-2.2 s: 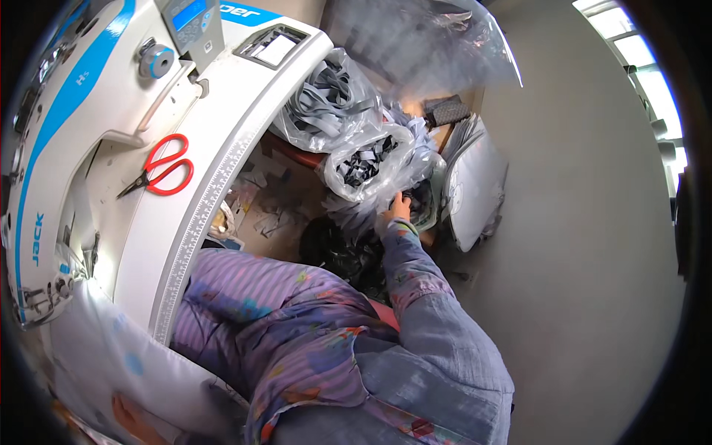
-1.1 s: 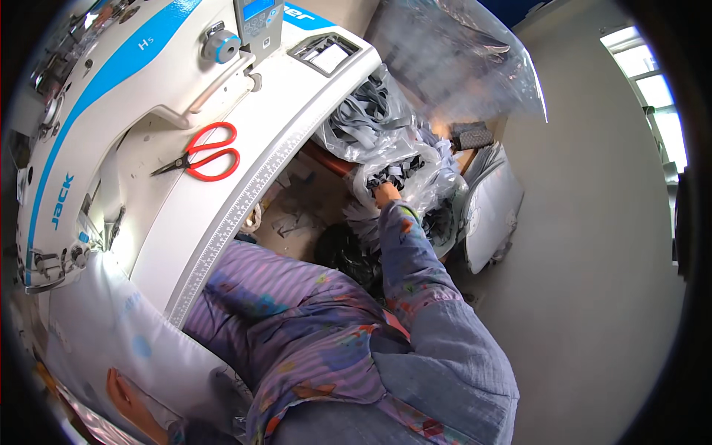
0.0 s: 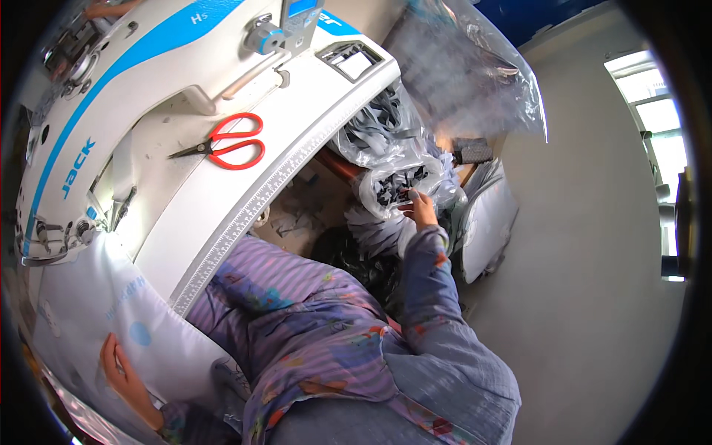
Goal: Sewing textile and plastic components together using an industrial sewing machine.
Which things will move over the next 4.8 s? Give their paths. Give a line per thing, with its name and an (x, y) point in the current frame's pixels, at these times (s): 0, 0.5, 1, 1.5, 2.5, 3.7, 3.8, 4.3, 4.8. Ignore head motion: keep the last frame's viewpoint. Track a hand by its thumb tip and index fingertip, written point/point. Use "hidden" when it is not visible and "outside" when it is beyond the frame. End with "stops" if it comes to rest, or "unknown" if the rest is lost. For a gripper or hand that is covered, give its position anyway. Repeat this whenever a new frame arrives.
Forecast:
large grey printed fabric cover: (117, 328) (109, 353) (109, 353) (109, 353) (109, 353) (114, 355) (114, 354) (109, 349) (107, 341)
short grey strap with black pronged buckle: (409, 197) (158, 247) (137, 262) (147, 262) (156, 268) (127, 274) (128, 274) (123, 252) (107, 249)
short grey strap with black buckle: hidden (196, 229) (216, 172) (153, 151) (171, 171) stops
left hand: (113, 347)/(109, 335) (169, 253)/(155, 221) (128, 270)/(139, 263) (144, 273)/(151, 259) (145, 272)/(146, 273) (144, 291)/(138, 273) (145, 290)/(137, 272) (136, 272)/(125, 253) (128, 260)/(119, 244)
right hand: (412, 187)/(402, 190) (182, 221)/(170, 230) (210, 157)/(180, 138) (150, 169)/(141, 153) (150, 253)/(153, 262) (226, 356)/(192, 328) (230, 355)/(199, 324) (173, 264)/(158, 258) (137, 226)/(135, 221)

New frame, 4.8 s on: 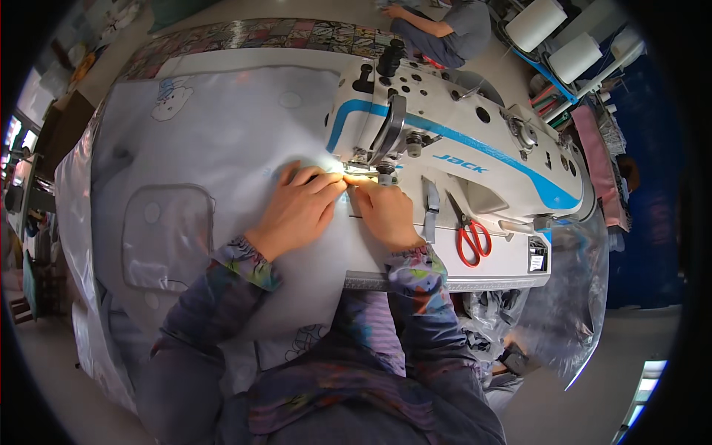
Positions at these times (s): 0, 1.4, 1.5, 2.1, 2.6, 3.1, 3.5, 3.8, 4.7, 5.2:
large grey printed fabric cover: (211, 200) (213, 177) (212, 178) (208, 186) (207, 193) (208, 183) (203, 221) (198, 268) (221, 221) (214, 216)
short grey strap with black pronged buckle: (320, 170) hidden hidden (316, 151) stops
small white label: hidden (539, 262) (539, 263) (470, 232) (340, 182) (335, 167) hidden hidden hidden hidden
left hand: (332, 202)/(341, 187) (328, 189)/(333, 176) (328, 189)/(334, 176) (336, 196)/(337, 182) (336, 223)/(338, 200) (339, 217)/(339, 187) (297, 364)/(308, 359) (201, 334)/(208, 325) (201, 331)/(188, 318) (138, 338)/(126, 324)
right hand: (358, 193)/(355, 186) (529, 263)/(531, 263) (529, 262)/(530, 263) (329, 203)/(332, 198) (360, 202)/(351, 189) (360, 195)/(352, 182) (343, 314)/(345, 304) (306, 326)/(301, 303) (353, 214)/(351, 189) (342, 213)/(345, 187)

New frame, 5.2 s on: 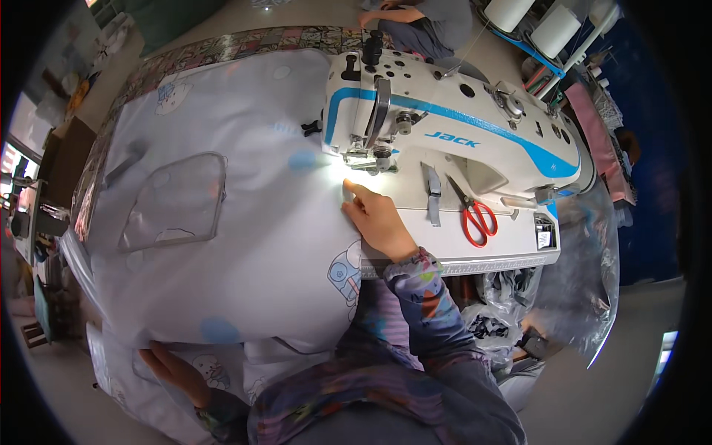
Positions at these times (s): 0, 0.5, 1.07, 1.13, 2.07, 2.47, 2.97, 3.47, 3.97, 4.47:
large grey printed fabric cover: (222, 217) (217, 218) (221, 222) (220, 218) (218, 224) (208, 213) (206, 195) (208, 190) (206, 182) (209, 183)
left hand: (153, 345)/(141, 333) (148, 320)/(133, 306) (186, 289)/(188, 276) (185, 287)/(186, 275) (102, 356)/(94, 333) (77, 313)/(68, 303) (59, 163)/(46, 145) (321, 191)/(334, 172) (326, 178)/(334, 160) (342, 292)/(351, 274)
right hand: (347, 205)/(347, 181) (345, 205)/(348, 179) (338, 226)/(342, 194) (339, 225)/(343, 193) (343, 229)/(348, 199) (349, 248)/(351, 216) (362, 205)/(349, 189) (367, 199)/(348, 178) (365, 190)/(356, 176) (362, 188)/(359, 179)

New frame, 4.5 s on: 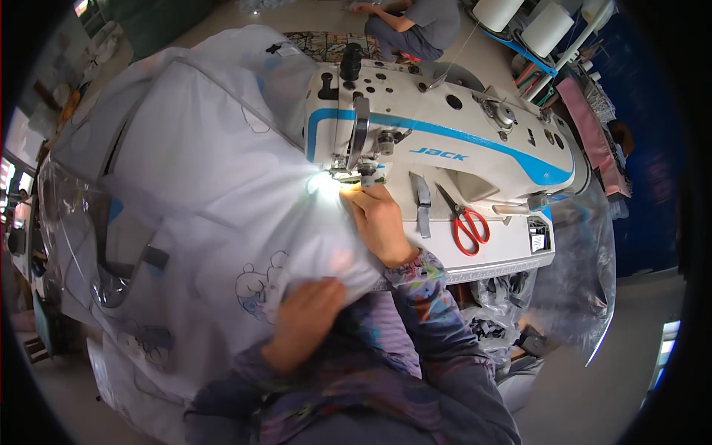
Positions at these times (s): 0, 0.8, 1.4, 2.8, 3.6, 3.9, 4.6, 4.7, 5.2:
large grey printed fabric cover: (195, 206) (169, 192) (170, 200) (168, 224) (221, 226) (241, 244) (366, 324) stops
grey puppy-print panel with plastic layer: hidden hidden hidden hidden (514, 403) (511, 398) (516, 374) (455, 331) (237, 278)
left hand: (333, 306)/(342, 289) (265, 233)/(275, 229) (302, 225)/(303, 223) (297, 193)/(296, 181) (113, 224)/(109, 220) (118, 215)/(112, 201) (398, 383)/(419, 341) (312, 356)/(320, 323) (148, 224)/(135, 200)
right hand: (350, 201)/(347, 192) (354, 209)/(337, 191) (350, 216)/(336, 196) (329, 346)/(320, 340) (456, 343)/(461, 341) (485, 384)/(493, 391) (425, 407)/(441, 392) (372, 424)/(385, 403) (299, 264)/(312, 224)

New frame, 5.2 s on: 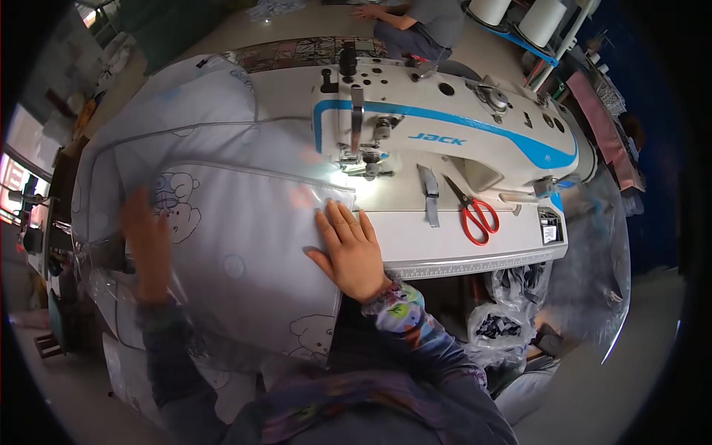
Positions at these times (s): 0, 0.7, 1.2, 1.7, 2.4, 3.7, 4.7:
large grey printed fabric cover: (178, 145) (172, 166) (188, 171) (193, 168) (220, 142) (192, 144) (191, 148)
grey puppy-print panel with plastic layer: (250, 261) (239, 257) (244, 257) (246, 247) (275, 239) (264, 251) (255, 243)
long grey fabric strap: hidden hidden hidden hidden hidden (298, 203) (269, 171)
left hand: (168, 217)/(156, 193) (341, 221)/(339, 195) (345, 226)/(340, 197) (344, 212)/(338, 183) (322, 191)/(322, 176) (270, 211)/(261, 214) (335, 202)/(341, 189)
right hand: (312, 253)/(324, 215) (321, 332)/(316, 325) (362, 216)/(356, 203) (360, 197)/(349, 183) (512, 278)/(507, 283) (359, 203)/(350, 209) (355, 195)/(364, 193)

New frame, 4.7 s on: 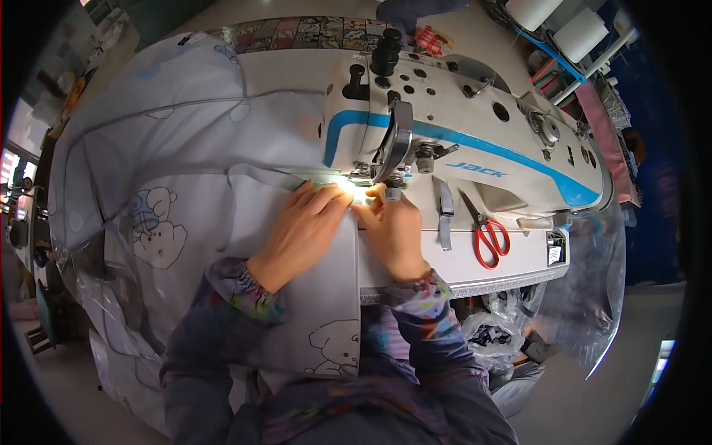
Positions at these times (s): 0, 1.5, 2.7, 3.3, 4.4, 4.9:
large grey printed fabric cover: (167, 150) (144, 125) (157, 185) (180, 216) (151, 232) (166, 219)
grey puppy-print panel with plastic layer: (245, 258) (236, 229) (236, 173) (228, 137) stops
long grey fabric strap: (261, 174) (233, 64) stops
left hand: (338, 215)/(346, 200) (108, 281)/(101, 280) (53, 193)/(57, 196) (76, 134)/(71, 135) (344, 222)/(345, 212) (338, 210)/(344, 198)
right hand: (359, 205)/(370, 202) (342, 278)/(327, 252) (359, 256)/(344, 232) (336, 241)/(341, 211) (354, 227)/(349, 218) (354, 200)/(364, 199)

